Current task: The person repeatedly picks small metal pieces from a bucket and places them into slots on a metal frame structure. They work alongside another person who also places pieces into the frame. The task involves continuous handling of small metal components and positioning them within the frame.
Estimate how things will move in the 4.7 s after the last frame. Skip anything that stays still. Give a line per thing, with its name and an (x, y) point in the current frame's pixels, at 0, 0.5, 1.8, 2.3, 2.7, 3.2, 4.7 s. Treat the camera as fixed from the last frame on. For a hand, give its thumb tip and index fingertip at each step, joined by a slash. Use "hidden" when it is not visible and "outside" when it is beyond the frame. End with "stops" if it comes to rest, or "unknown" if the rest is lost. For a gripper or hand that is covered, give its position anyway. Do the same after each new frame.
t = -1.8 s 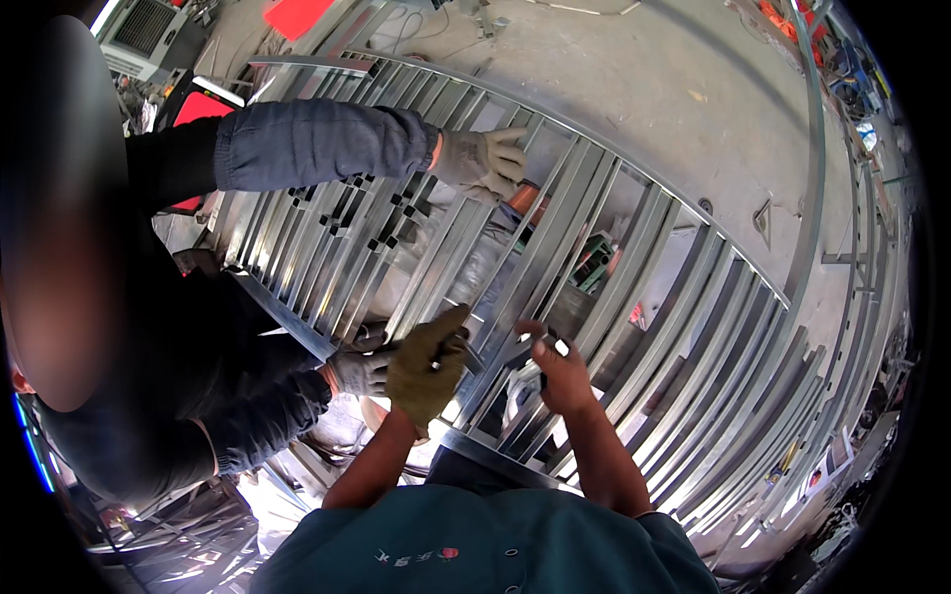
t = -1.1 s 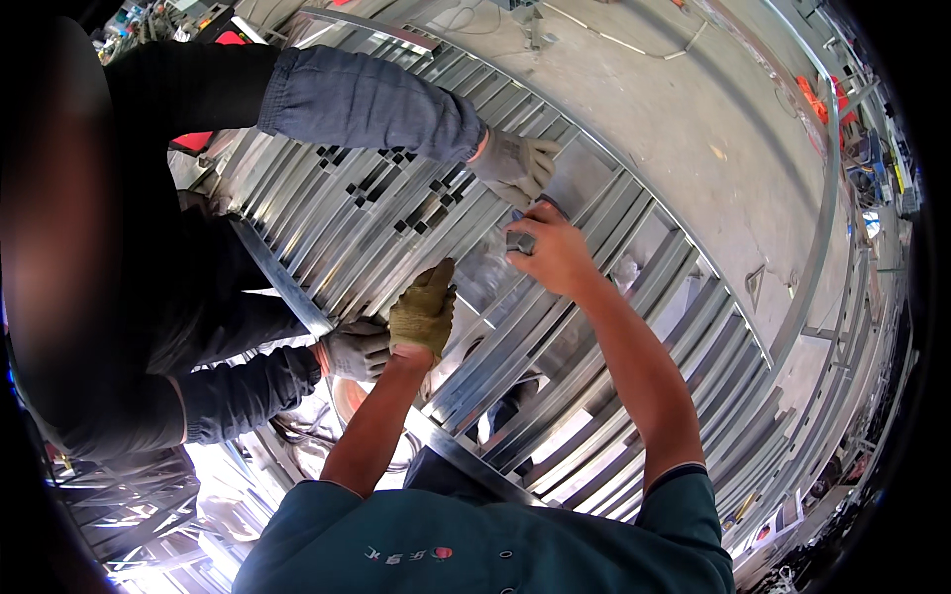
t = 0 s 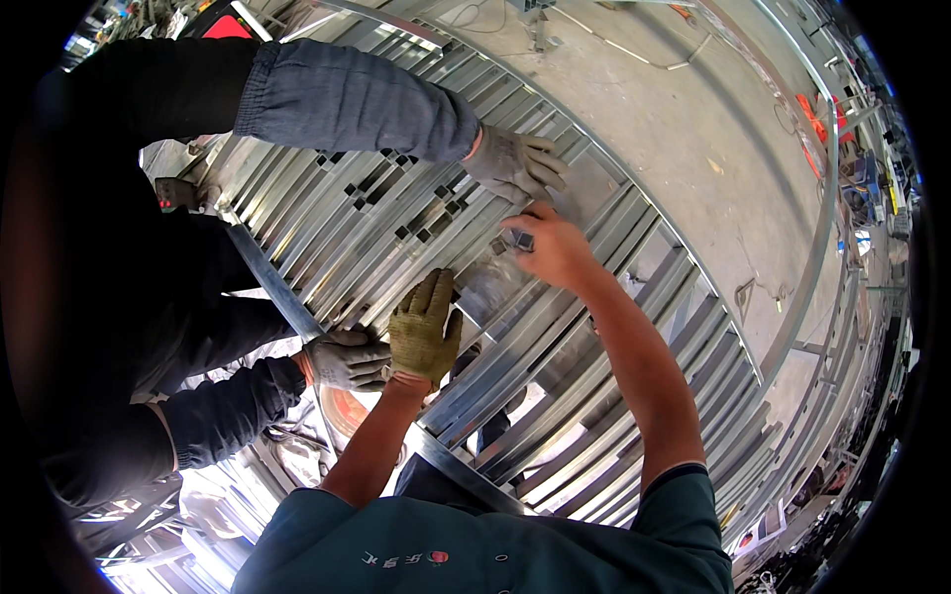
few short square metal tube pieces: (519, 239) (568, 268) (508, 267) (516, 261) (522, 255) (518, 252) (466, 304)
thin metal bar: hidden (542, 275) (488, 260) (489, 268) (488, 269) stops
left hand: (456, 309)/(448, 270) (451, 363)/(445, 341) (424, 343)/(421, 315) (486, 377)/(480, 322) (475, 316)/(463, 293) (468, 314)/(457, 284) (419, 346)/(417, 322)
right hand: (524, 256)/(507, 225) (554, 276)/(567, 256) (492, 272)/(503, 251) (473, 366)/(487, 326) (518, 274)/(519, 246) (514, 267)/(517, 236) (462, 317)/(481, 305)

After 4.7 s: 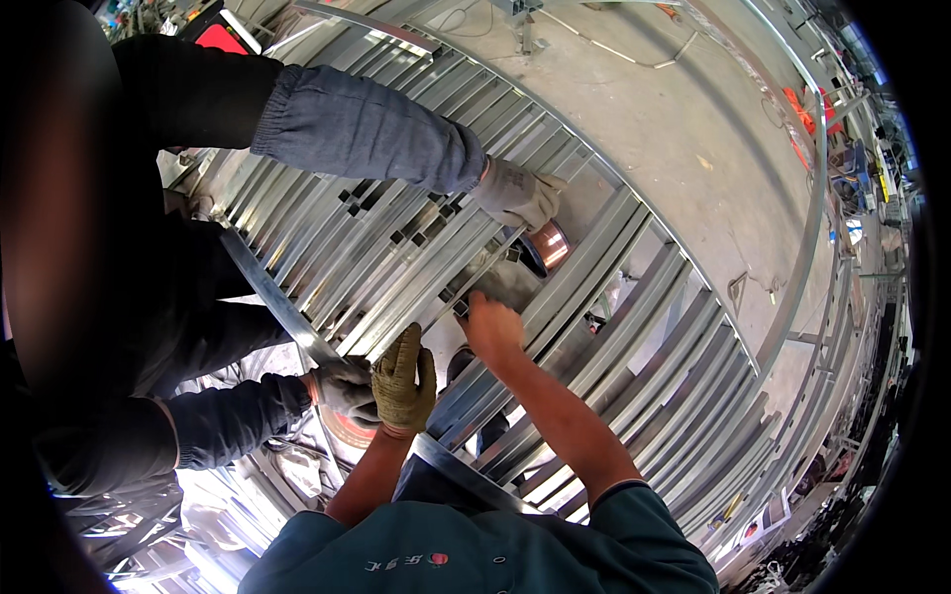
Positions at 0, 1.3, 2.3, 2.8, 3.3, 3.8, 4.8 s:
left hand: (418, 350)/(416, 326) (393, 501)/(390, 499) (370, 508)/(367, 504) (373, 508)/(369, 502) (376, 507)/(372, 502) (381, 506)/(377, 503) (342, 534)/(347, 515)
right hand: (459, 320)/(478, 308) (391, 415)/(402, 402) (409, 407)/(415, 395) (409, 407)/(413, 396) (403, 406)/(406, 396) (399, 403)/(401, 394) (367, 524)/(372, 506)

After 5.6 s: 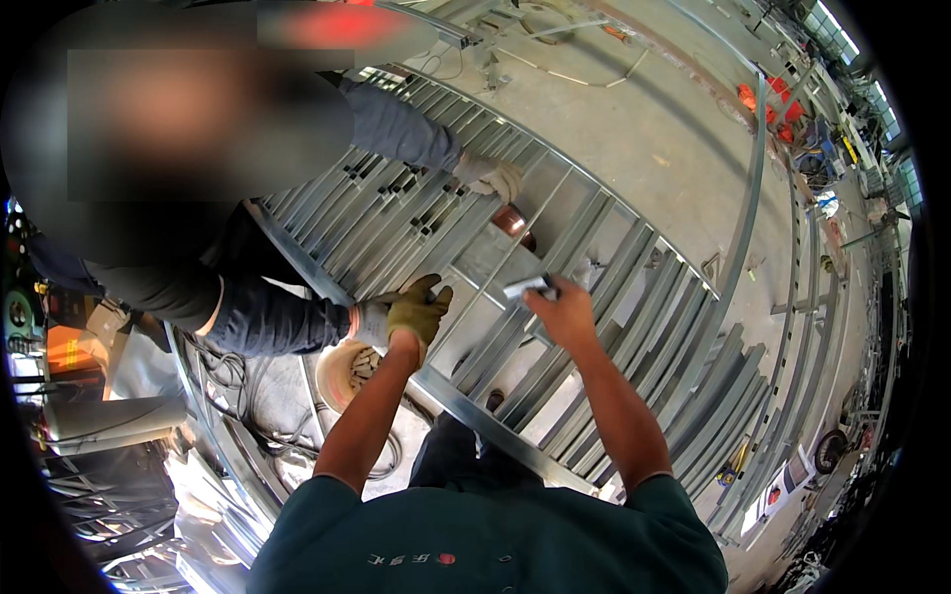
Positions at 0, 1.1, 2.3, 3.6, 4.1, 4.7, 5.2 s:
handful of short square metal tubes: (529, 288) (495, 234) (548, 258) (520, 248) (487, 268) (481, 271) (539, 359)
wide galvanized steel tube: (530, 282) (530, 282) (525, 264) (457, 241) stops
left hand: (450, 295)/(438, 283) (471, 271)/(457, 255) (481, 331)/(467, 309) (445, 313)/(444, 296) (448, 309)/(445, 293) (451, 311)/(443, 291) (448, 316)/(440, 292)
right hand: (526, 297)/(536, 288) (502, 238)/(501, 234) (533, 261)/(544, 256) (514, 254)/(529, 243) (478, 265)/(485, 252) (476, 281)/(487, 260) (523, 361)/(530, 348)

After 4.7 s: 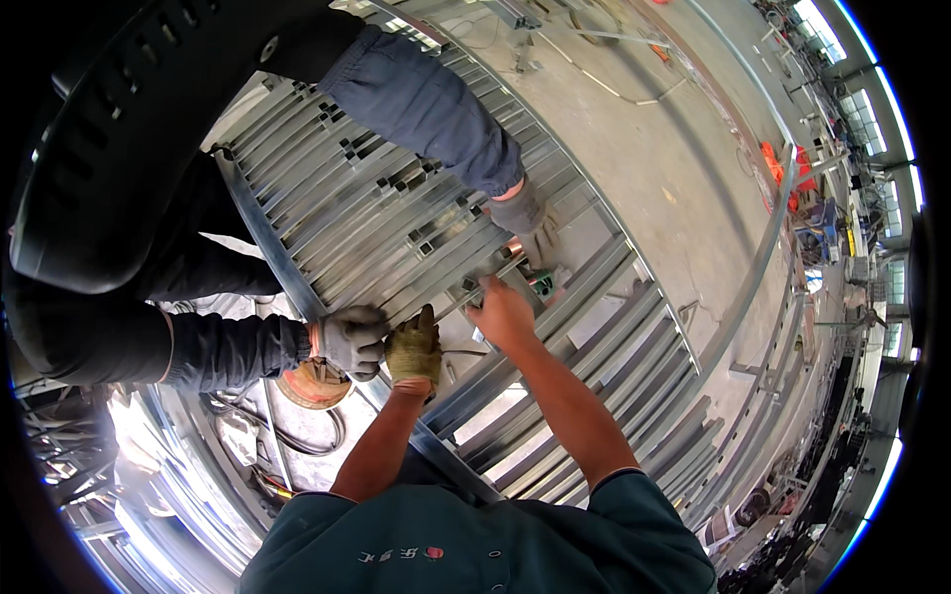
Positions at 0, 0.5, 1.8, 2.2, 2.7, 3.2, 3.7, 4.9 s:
handful of short square metal tubes: (475, 297) (519, 410) (433, 572) outside (599, 538) (609, 547) (590, 593) (492, 388)
bundle of galvanized steel tubes: hidden hidden (647, 491) (647, 491) (647, 491) (647, 502) (677, 554) (519, 307)
left hand: (432, 332)/(428, 309) (431, 344)/(427, 316) (328, 517)/(328, 514) (362, 502)/(362, 483) (592, 554)/(600, 536) (602, 563)/(618, 554) (592, 589)/(605, 578) (435, 427)/(412, 374)
right hand: (468, 308)/(485, 286) (503, 412)/(511, 395) (424, 574)/(416, 550) outside/(545, 591) (602, 523)/(599, 521) (610, 532)/(606, 525) (602, 578)/(607, 561) (479, 355)/(471, 353)

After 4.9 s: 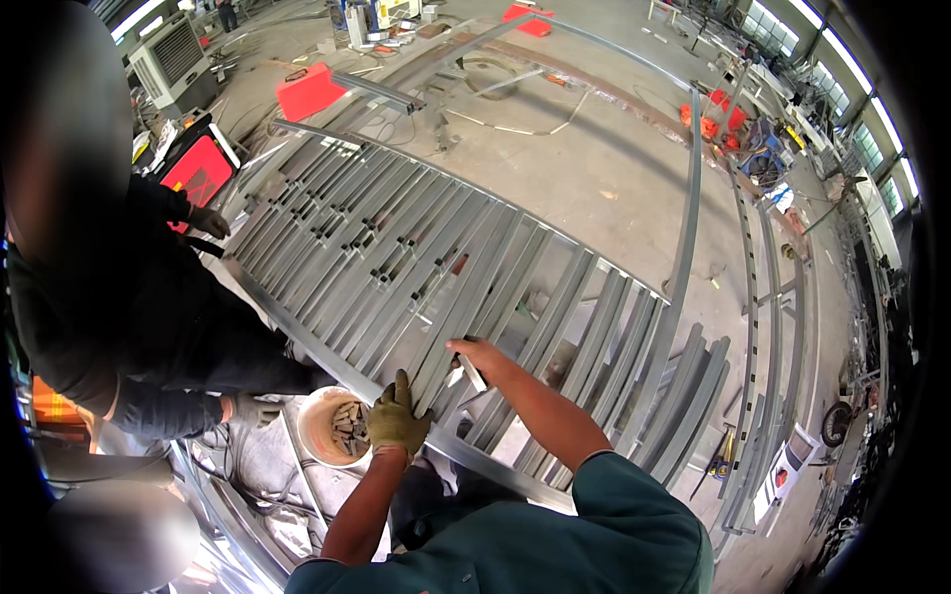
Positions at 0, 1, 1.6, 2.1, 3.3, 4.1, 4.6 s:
handful of short square metal tubes: (471, 371) (481, 351) (478, 355) (467, 342) (462, 270) (456, 283) hidden
left hand: (431, 414)/(397, 369) (433, 383)/(413, 344) (437, 386)/(414, 350) (429, 378)/(406, 346) (435, 303)/(431, 296) (432, 341)/(425, 321) (396, 426)/(408, 440)
right hand: (447, 343)/(445, 349) (462, 329)/(466, 339) (463, 327)/(474, 337) (456, 308)/(464, 306) (459, 278)/(460, 261) (453, 295)/(456, 266) (464, 304)/(480, 295)

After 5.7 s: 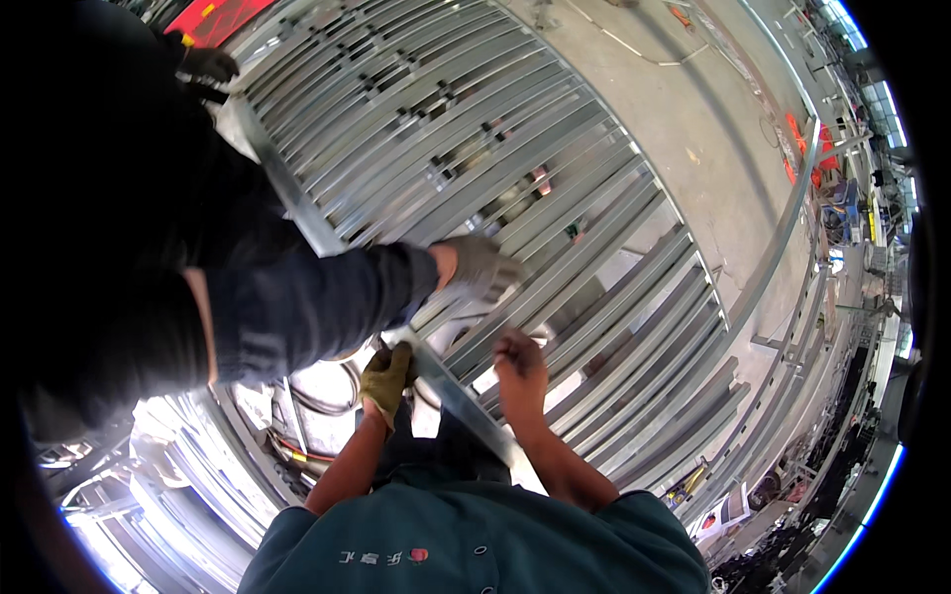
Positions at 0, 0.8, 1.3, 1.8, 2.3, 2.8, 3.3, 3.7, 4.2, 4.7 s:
long narrow metal bar: hidden hidden (401, 520) (401, 520) (399, 518) (346, 533) (367, 459) (517, 302) (553, 277) (556, 279)
left hand: (407, 347)/(411, 355) (363, 439)/(365, 436) (433, 515)/(439, 513) (402, 467)/(393, 459) (387, 485)/(387, 484) (320, 580)/(308, 575) (298, 566)/(290, 552) (424, 403)/(426, 372) (462, 343)/(461, 314) (463, 339)/(455, 321)
right hand: (499, 357)/(505, 334) (470, 408)/(476, 401) (453, 426)/(451, 416) (456, 439)/(452, 432) (451, 441)/(449, 435) (334, 482)/(347, 486) (333, 491)/(340, 476) (540, 261)/(525, 269) (614, 219)/(609, 239) (615, 231)/(611, 246)

